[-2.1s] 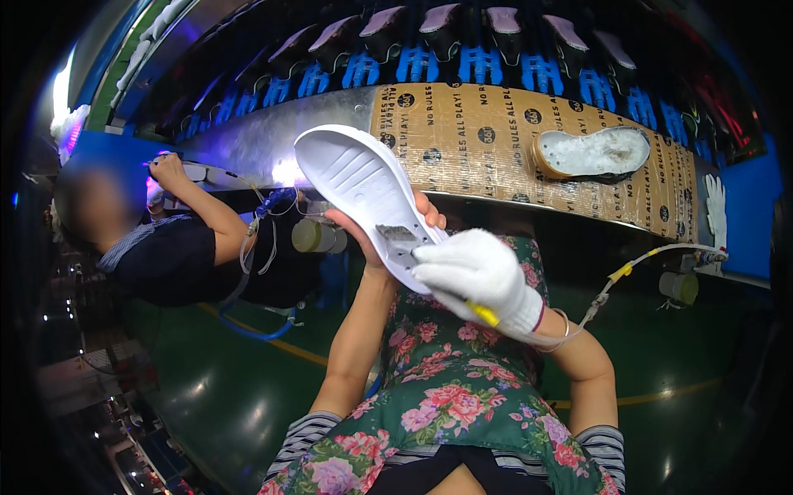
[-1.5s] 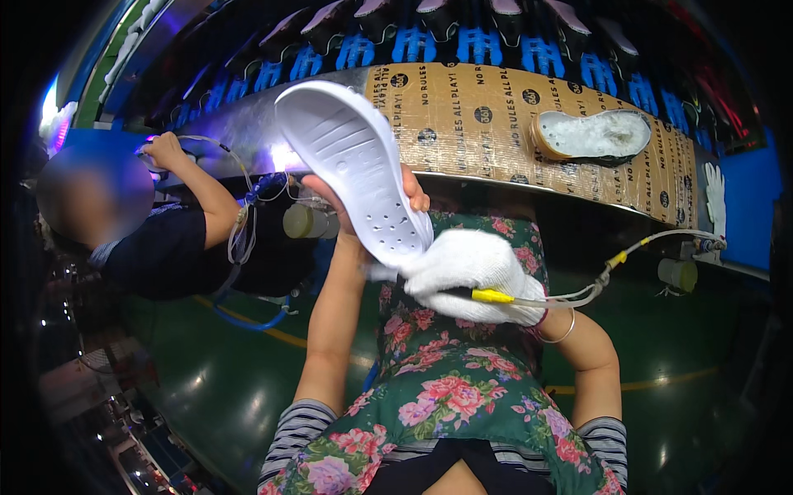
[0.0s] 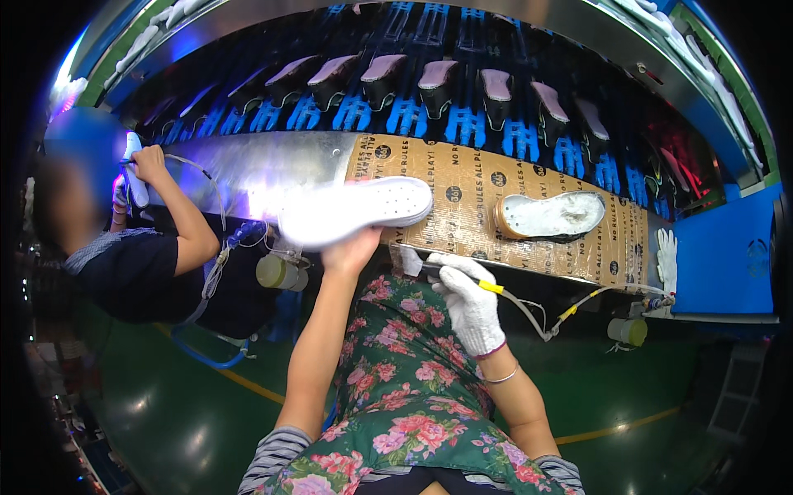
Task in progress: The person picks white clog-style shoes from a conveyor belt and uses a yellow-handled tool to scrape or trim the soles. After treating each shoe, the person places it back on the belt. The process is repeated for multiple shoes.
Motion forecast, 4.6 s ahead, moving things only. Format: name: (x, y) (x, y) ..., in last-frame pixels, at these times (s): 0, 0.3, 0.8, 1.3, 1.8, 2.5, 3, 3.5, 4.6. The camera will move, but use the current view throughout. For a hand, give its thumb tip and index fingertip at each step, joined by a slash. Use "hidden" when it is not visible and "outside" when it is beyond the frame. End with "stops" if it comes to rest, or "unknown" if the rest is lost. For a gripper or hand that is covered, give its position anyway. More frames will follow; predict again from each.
yellow-handled brush with hose: (452, 275) (430, 279) (451, 288) (448, 288) (417, 306) (405, 327) (419, 337) (420, 331) (404, 358)
white shoe sole: (356, 209) (389, 282) (412, 278) (405, 276) (388, 254) (367, 233) (376, 224) (408, 235) (421, 235)
left hand: (324, 202)/(352, 179) (344, 267)/(398, 268) (363, 280)/(417, 262) (363, 287)/(411, 265) (340, 264)/(406, 236) (318, 249)/(401, 220) (313, 238)/(402, 216) (317, 236)/(425, 236) (331, 224)/(430, 230)
right hand: (445, 274)/(440, 258) (420, 279)/(416, 265) (433, 288)/(429, 270) (434, 290)/(432, 275) (403, 307)/(397, 291) (394, 322)/(384, 313) (398, 342)/(390, 333) (404, 335)/(396, 321) (391, 368)/(383, 357)

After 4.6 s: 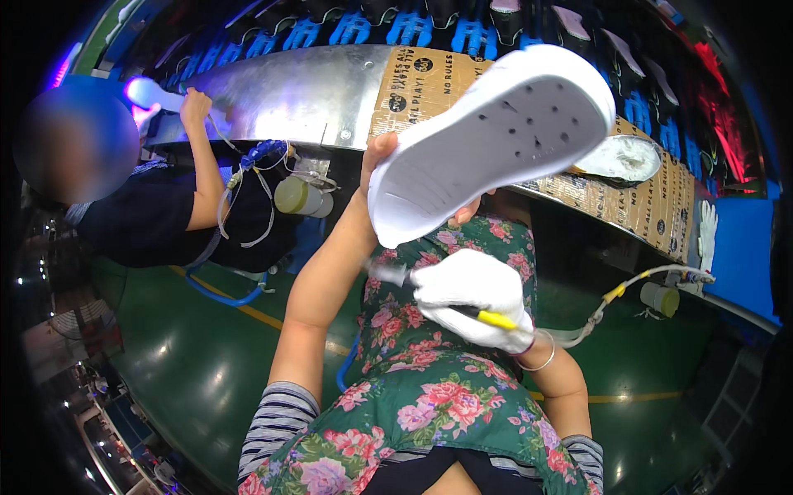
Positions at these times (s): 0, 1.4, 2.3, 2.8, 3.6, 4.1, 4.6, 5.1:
yellow-handled brush with hose: (446, 298) (466, 258) (540, 207) (529, 218) (526, 206) (539, 179) (459, 221) (489, 220)
white shoe sole: (477, 148) (438, 139) outside hidden hidden hidden hidden hidden
white shoe sole: hidden hidden hidden hidden hidden (189, 44) (423, 249) (436, 222)
left hand: (364, 129)/(487, 145) (368, 123)/(461, 129) (227, 42)/outside unknown
right hand: (429, 310)/(422, 296) (444, 262)/(438, 248) (536, 210)/(537, 193) (519, 214)/(517, 200) (517, 205)/(516, 194) (533, 182)/(532, 164) (437, 236)/(436, 212) (469, 226)/(469, 203)

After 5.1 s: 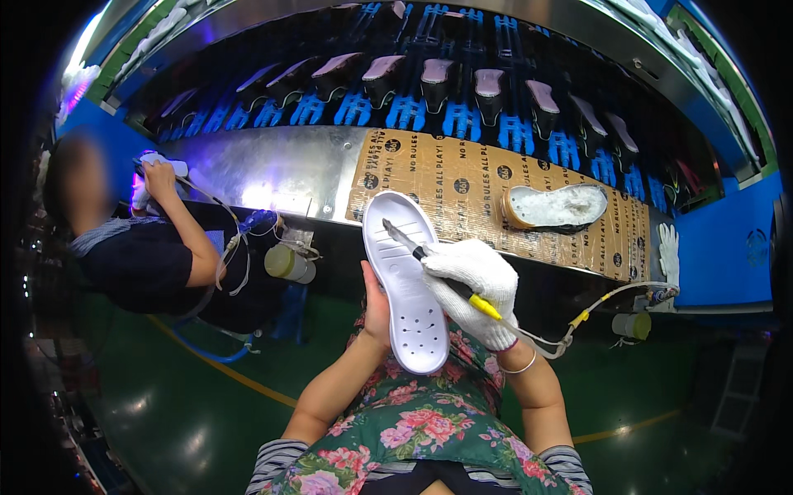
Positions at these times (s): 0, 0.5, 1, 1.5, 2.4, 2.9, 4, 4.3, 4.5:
yellow-handled brush with hose: (446, 273) (442, 284) (425, 294) (425, 311) (411, 335) (414, 340) (445, 261) (433, 274) (447, 280)
white shoe sole: (406, 282) (404, 285) (396, 270) (375, 250) (354, 227) (387, 231) (358, 245) (384, 273) (399, 266)
left hand: (355, 262)/(420, 248) (354, 269)/(412, 249) (342, 258)/(407, 238) (310, 247)/(400, 238) (287, 228)/(376, 203) (318, 217)/(418, 229) (306, 241)/(348, 219) (340, 290)/(394, 270) (351, 289)/(411, 265)
right hand: (431, 280)/(429, 261) (423, 293)/(416, 273) (415, 298)/(406, 281) (412, 318)/(401, 303) (396, 341)/(388, 330) (401, 351)/(390, 340) (443, 261)/(437, 246) (419, 279)/(416, 261) (429, 287)/(429, 267)

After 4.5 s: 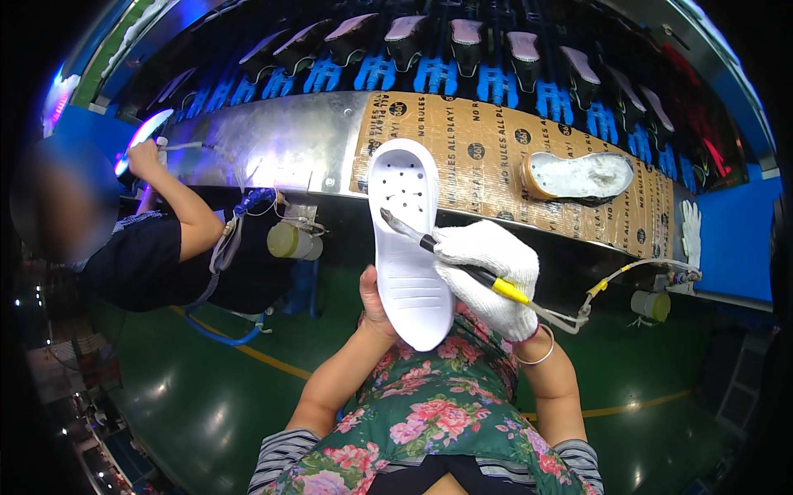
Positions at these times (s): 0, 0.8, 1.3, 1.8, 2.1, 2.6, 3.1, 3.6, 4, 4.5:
yellow-handled brush with hose: (461, 262) (436, 282) (441, 286) (428, 302) (430, 300) (438, 315) (435, 328) (436, 311) (425, 323) (469, 255)
white shoe sole: (408, 244) (419, 248) (387, 220) (374, 204) (373, 198) (405, 197) (457, 211) (460, 206) (430, 190) (420, 219)
left hand: (357, 269)/(421, 240) (378, 266)/(426, 239) (336, 241)/(407, 206) (327, 227)/(410, 199) (317, 224)/(404, 188) (313, 212)/(433, 208) (349, 205)/(455, 207) (371, 195)/(459, 203) (351, 183)/(448, 190) (365, 208)/(430, 204)
right hand: (440, 270)/(440, 249) (425, 284)/(416, 265) (421, 294)/(413, 279) (412, 305)/(403, 290) (421, 312)/(404, 300) (417, 327)/(410, 317) (419, 342)/(411, 333) (423, 327)/(411, 316) (412, 324)/(406, 312) (453, 254)/(450, 241)

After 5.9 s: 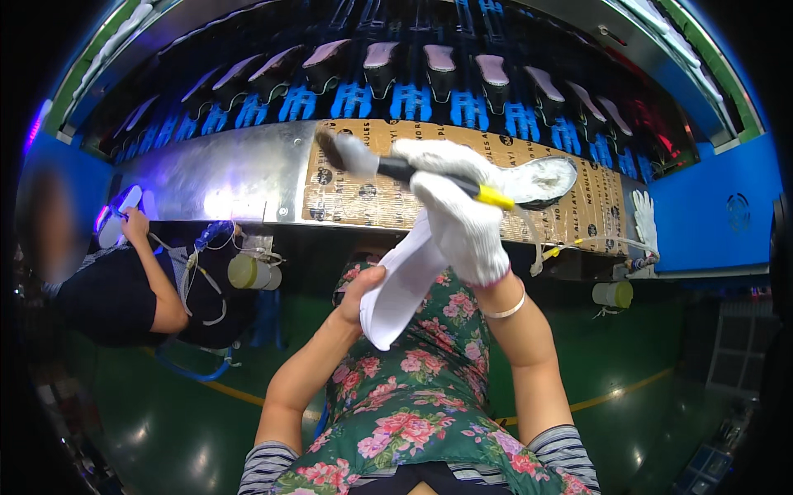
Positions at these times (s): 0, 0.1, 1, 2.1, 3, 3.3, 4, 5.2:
yellow-handled brush with hose: (419, 174) (437, 143) (407, 300) (444, 270) (441, 269) (470, 244) (396, 285) (387, 303)
white shoe sole: (408, 275) (415, 268) (375, 198) outside outside outside hidden hidden
white shoe sole: hidden hidden hidden outside outside (177, 193) (358, 303) (342, 290)
left hand: (373, 260)/(420, 252) (373, 260)/(425, 254) (297, 213)/(391, 199) outside (196, 16)/(186, 9) (140, 221)/(126, 201) (312, 284)/(388, 290) (296, 285)/(349, 249)
right hand: (414, 190)/(411, 163) (434, 152)/(429, 128) (394, 314)/(389, 299) (435, 273)/(430, 260) (431, 270)/(429, 258) (463, 246)/(461, 231) (382, 299)/(378, 279) (369, 317)/(354, 301)

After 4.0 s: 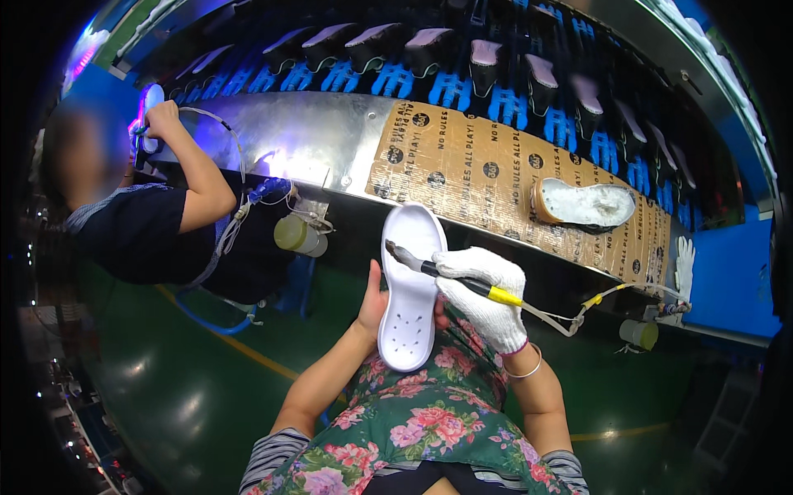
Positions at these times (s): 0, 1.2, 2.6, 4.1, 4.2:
yellow-handled brush with hose: (456, 277) (447, 293) (425, 323) (441, 294) (448, 292)
white shoe sole: (410, 287) (401, 271) (364, 222) (439, 205) (434, 198)
left hand: (363, 259)/(438, 281) (351, 257)/(409, 233) (295, 222)/(386, 202) (402, 166)/(460, 197) (395, 155)/(463, 189)
right hand: (439, 288)/(440, 268) (425, 304)/(416, 285) (406, 331)/(395, 320) (428, 303)/(425, 289) (432, 300)/(429, 284)

